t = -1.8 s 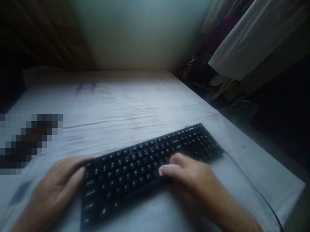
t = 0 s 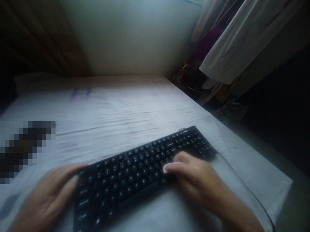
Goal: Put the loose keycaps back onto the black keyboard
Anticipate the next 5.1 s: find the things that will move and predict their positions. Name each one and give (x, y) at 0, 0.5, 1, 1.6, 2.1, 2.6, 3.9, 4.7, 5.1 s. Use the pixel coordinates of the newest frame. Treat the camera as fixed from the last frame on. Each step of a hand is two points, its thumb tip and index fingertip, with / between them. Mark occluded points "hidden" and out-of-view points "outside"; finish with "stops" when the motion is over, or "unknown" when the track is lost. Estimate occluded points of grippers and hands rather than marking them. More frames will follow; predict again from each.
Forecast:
black keyboard: (147, 168) (147, 168) (147, 168) (147, 168) (147, 168) (147, 168) (147, 168) (147, 168) (148, 175)
small pink wipe: (166, 169) (171, 162) (140, 184) (100, 209) outside outside (122, 208) (138, 198) (186, 140)
right hand: (179, 169)/(165, 170) (183, 165)/(170, 165) (150, 185)/(139, 188) (112, 206)/(99, 212) outside outside (134, 204)/(123, 208) (149, 196)/(138, 200) (191, 148)/(185, 143)

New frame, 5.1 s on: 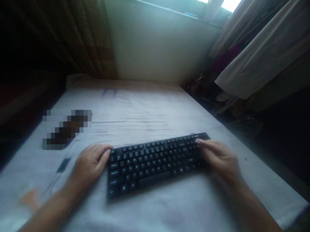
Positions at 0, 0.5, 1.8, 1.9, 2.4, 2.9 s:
black keyboard: (164, 162) (159, 158) (156, 145) stops
small pink wipe: (198, 141) (204, 138) (160, 159) (158, 159) (177, 154) (177, 156)
left hand: (109, 152)/(111, 150) (103, 149)/(103, 145) (124, 176)/(127, 154) (123, 177)/(127, 155) (123, 176)/(127, 153) (123, 175)/(128, 153)
right hand: (202, 148)/(197, 144) (206, 140)/(200, 137) (169, 159)/(162, 158) (165, 160)/(159, 160) (183, 156)/(176, 155) (183, 158)/(177, 157)

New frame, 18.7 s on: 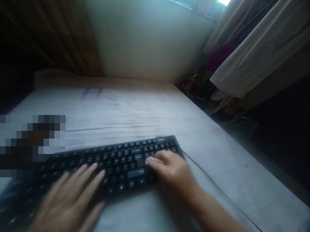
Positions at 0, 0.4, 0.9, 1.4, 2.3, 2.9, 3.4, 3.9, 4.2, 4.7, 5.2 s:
black keyboard: (110, 171) (110, 171) (110, 171) (110, 171) (110, 171) (110, 171) (113, 171) (113, 178) (113, 179) (111, 186) (109, 187)
small pink wipe: (150, 160) (148, 168) (148, 175) (145, 175) (142, 153) (141, 155) (142, 157) (144, 146) (145, 147) (155, 151) (153, 152)
right hand: (154, 163)/(149, 163) (152, 169)/(147, 171) (151, 179)/(151, 184) (154, 181)/(146, 176) (144, 154)/(144, 160) (143, 155)/(144, 159) (144, 155)/(145, 159) (144, 144)/(145, 148) (145, 146)/(146, 150) (159, 152)/(155, 154) (156, 152)/(156, 157)

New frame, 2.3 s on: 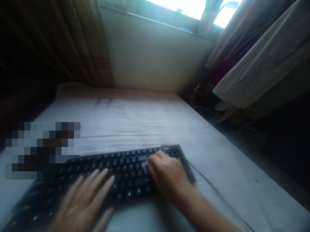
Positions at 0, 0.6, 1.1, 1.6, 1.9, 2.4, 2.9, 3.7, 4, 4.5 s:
black keyboard: (117, 179) (117, 179) (120, 178) (119, 185) (120, 186) (118, 193) (116, 194) (113, 191) (113, 191) (115, 193)
small pink wipe: (149, 160) (148, 163) (148, 164) (151, 154) (152, 155) (161, 159) (159, 161) (162, 160) (176, 154) (161, 175)
left hand: (107, 208)/(113, 180) (110, 206)/(112, 176) (112, 177)/(107, 153) (114, 185)/(109, 159) (114, 184)/(109, 159) (111, 197)/(108, 166) (113, 198)/(108, 165) (109, 195)/(107, 165) (110, 196)/(108, 165) (122, 205)/(128, 178)
right hand: (150, 162)/(151, 167) (150, 163)/(151, 167) (151, 163)/(152, 167) (150, 152)/(151, 156) (151, 154)/(152, 158) (165, 160)/(161, 163) (162, 161)/(162, 165) (166, 160)/(166, 163) (179, 155)/(177, 157) (162, 175)/(166, 182)

